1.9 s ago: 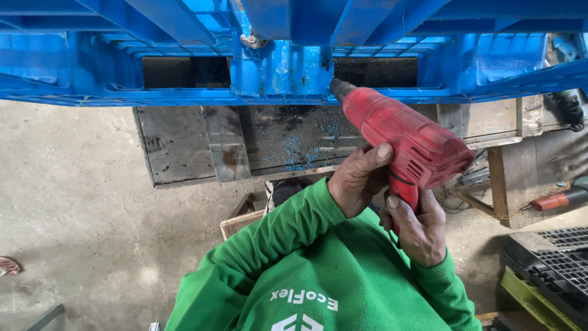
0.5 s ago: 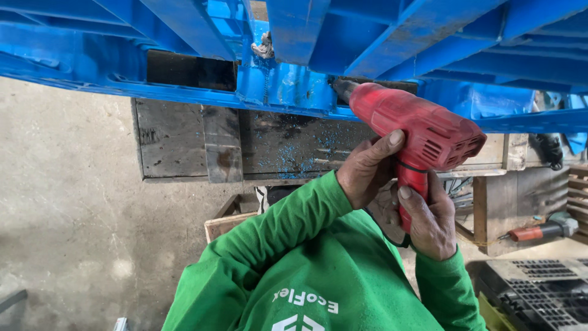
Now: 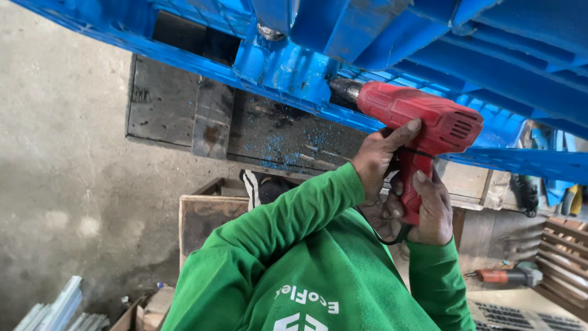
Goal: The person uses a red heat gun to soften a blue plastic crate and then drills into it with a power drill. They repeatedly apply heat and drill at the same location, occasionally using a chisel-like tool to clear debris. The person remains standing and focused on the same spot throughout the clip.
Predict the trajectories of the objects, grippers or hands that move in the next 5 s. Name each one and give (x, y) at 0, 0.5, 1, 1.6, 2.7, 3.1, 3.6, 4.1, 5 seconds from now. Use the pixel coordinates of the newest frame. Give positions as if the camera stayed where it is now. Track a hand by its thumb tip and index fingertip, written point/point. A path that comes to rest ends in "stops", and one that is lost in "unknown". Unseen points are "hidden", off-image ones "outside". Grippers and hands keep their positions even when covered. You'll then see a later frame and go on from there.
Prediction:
red heat gun: (415, 118) (428, 109) (428, 112) (425, 118) (421, 114) (420, 113) (407, 127) (408, 157) (380, 232)
left hand: (412, 123)/(423, 131) (428, 113)/(434, 120) (427, 120)/(432, 127) (425, 127)/(431, 134) (419, 129)/(422, 133) (421, 127)/(425, 126) (405, 143)/(408, 136) (408, 229)/(399, 174) (344, 237)/(368, 215)
right hand: (423, 174)/(407, 160) (438, 162)/(419, 152) (442, 165)/(420, 162) (442, 171)/(419, 170) (434, 169)/(411, 173) (432, 170)/(412, 168) (420, 186)/(403, 177) (394, 225)/(404, 183) (308, 217)/(318, 181)

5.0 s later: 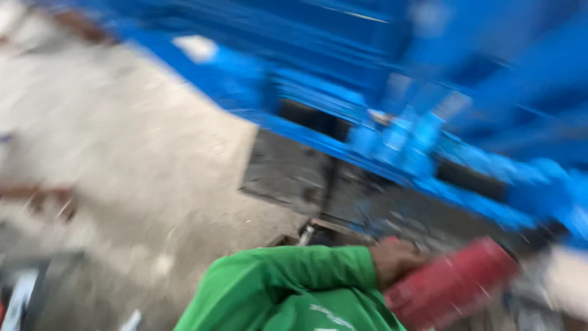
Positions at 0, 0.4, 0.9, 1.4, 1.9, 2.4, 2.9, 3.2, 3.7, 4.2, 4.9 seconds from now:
red heat gun: (459, 280) (398, 222) (375, 211) (365, 205) (380, 207) (376, 205) (367, 217) (368, 215) (358, 228) (345, 233) (342, 235)
left hand: (419, 281)/(445, 258) (382, 262)/(384, 234) (385, 257)/(386, 234) (399, 273)/(401, 241) (203, 231)/(157, 235) (128, 268)/outside (200, 227)/(177, 215) (263, 226)/(263, 215) (307, 239)/(309, 229) (302, 241)/(327, 225) (297, 242)/(318, 224)
right hand: (378, 261)/(386, 226) (383, 261)/(378, 225) (392, 255)/(383, 221) (393, 256)/(381, 223) (388, 254)/(380, 220) (383, 256)/(372, 220) (381, 256)/(368, 219) (380, 257)/(368, 218) (380, 254)/(368, 215) (378, 257)/(365, 216) (383, 258)/(369, 216)

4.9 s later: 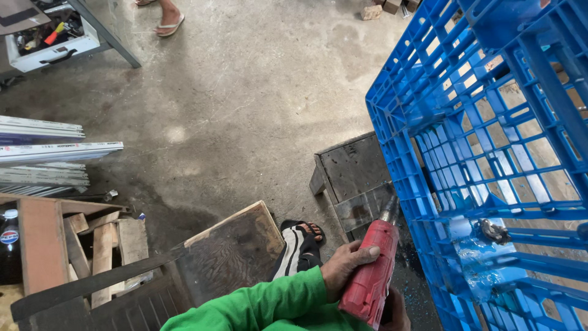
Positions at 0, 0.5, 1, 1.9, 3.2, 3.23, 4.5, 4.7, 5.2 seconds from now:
red heat gun: (372, 268) (374, 264) (375, 268) outside outside outside (386, 311) (396, 306) (409, 325)
left hand: (375, 248)/(380, 246) (378, 247)/(381, 243) (379, 249)/(381, 245) outside outside outside (375, 303)/(376, 309) (363, 322)/(380, 310) outside/(391, 329)
right hand: (361, 308)/(386, 273) (360, 313)/(384, 277) (361, 315)/(384, 288) outside outside outside outside outside outside

